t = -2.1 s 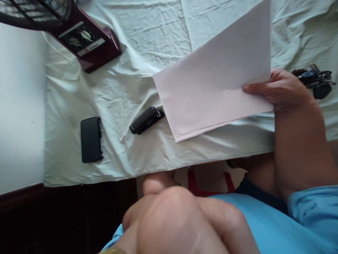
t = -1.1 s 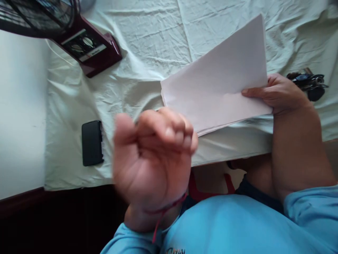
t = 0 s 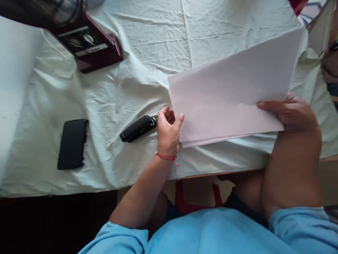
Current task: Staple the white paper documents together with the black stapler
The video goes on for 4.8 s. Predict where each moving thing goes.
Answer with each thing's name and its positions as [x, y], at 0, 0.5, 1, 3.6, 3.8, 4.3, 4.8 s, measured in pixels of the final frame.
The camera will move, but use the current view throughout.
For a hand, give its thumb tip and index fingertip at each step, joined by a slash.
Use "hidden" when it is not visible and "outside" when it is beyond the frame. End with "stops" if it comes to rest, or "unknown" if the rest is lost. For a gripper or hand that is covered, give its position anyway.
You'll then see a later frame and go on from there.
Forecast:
stack of white papers: [232, 95] [223, 84] [217, 85] [220, 109] [207, 83] [203, 92] [200, 100]
black stapler: [139, 128] [139, 128] [139, 128] [139, 128] [139, 128] [139, 128] [145, 126]
left hand: [184, 112]/[171, 107] [182, 110]/[178, 110] [172, 99]/[169, 111] [173, 123]/[175, 125] [167, 111]/[171, 113] [146, 113]/[133, 101] [141, 113]/[141, 122]
right hand: [256, 107]/[257, 96] [249, 99]/[252, 92] [245, 97]/[250, 92] [238, 111]/[248, 100] [233, 108]/[237, 102] [224, 110]/[229, 104] [221, 112]/[225, 106]

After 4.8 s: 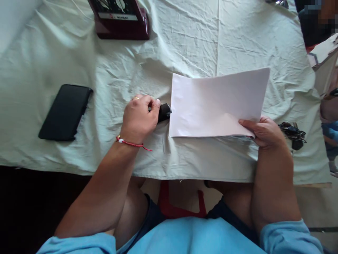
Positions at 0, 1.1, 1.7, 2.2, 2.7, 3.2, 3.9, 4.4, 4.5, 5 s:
stack of white papers: [218, 104] hidden [250, 91] [242, 95] [236, 99] [230, 101] [234, 97] [232, 98] [234, 97] [231, 95]
black stapler: [158, 114] [173, 124] [173, 122] [173, 123] stops
left hand: [158, 101]/[155, 110] [183, 114]/[181, 117] [180, 112]/[178, 120] [179, 113]/[177, 120] [179, 113]/[176, 121] [179, 113]/[176, 121] [179, 114]/[176, 121] [179, 114]/[176, 120] [179, 113]/[176, 121] [181, 106]/[173, 125]

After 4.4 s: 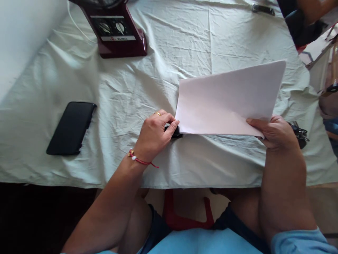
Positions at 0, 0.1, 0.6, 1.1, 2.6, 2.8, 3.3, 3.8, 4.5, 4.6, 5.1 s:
stack of white papers: [229, 102] [230, 101] [227, 100] [228, 101] [238, 94] [232, 96] [243, 95] [245, 97] [236, 100] [234, 100] [238, 94]
black stapler: [171, 131] [171, 131] [170, 133] [169, 134] [140, 137] stops
left hand: [177, 121]/[176, 128] [177, 121]/[175, 128] [179, 114]/[173, 133] [179, 116]/[167, 130] [189, 111]/[180, 109] [187, 102]/[174, 117] [196, 104]/[182, 116] [195, 102]/[181, 115] [194, 107]/[182, 110] [189, 102]/[178, 112] [190, 105]/[175, 105]
right hand: [245, 121]/[247, 116] [245, 121]/[248, 117] [244, 120]/[246, 116] [244, 122]/[247, 118] [257, 119]/[261, 115] [257, 113]/[258, 110] [267, 111]/[269, 108] [265, 113]/[267, 110] [256, 117]/[259, 113] [256, 117]/[258, 111] [263, 115]/[266, 111]

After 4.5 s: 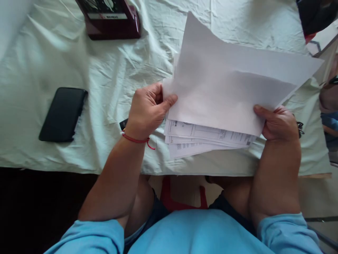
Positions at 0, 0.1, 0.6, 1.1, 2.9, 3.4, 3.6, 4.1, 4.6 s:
stack of white papers: [232, 88] [230, 89] [234, 81] [237, 60] [232, 90] [215, 104] [215, 105] [215, 102] [217, 99]
black stapler: [125, 124] [125, 124] [125, 124] [125, 124] [125, 124] [125, 124] [154, 117] [159, 122] [155, 127]
left hand: [186, 94]/[175, 98] [181, 89]/[171, 100] [183, 92]/[168, 92] [180, 90]/[180, 91] [182, 101]/[174, 110] [157, 98]/[157, 106] [150, 96]/[154, 107] [163, 105]/[162, 114] [167, 112]/[167, 121]
right hand: [252, 108]/[256, 104] [252, 108]/[255, 103] [259, 105]/[263, 102] [282, 107]/[293, 96] unknown

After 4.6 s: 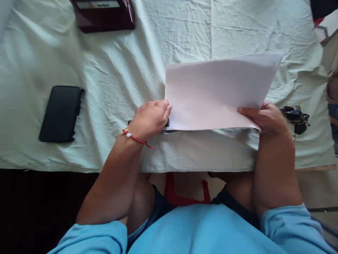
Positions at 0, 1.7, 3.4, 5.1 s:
stack of white papers: [219, 93] [228, 83] [251, 72] [234, 72]
left hand: [168, 108]/[168, 117] [165, 69]/[171, 92] [185, 95]/[179, 105] [187, 88]/[178, 98]
right hand: [236, 112]/[239, 106] [246, 107]/[251, 99] [254, 102]/[262, 97] [260, 99]/[264, 99]

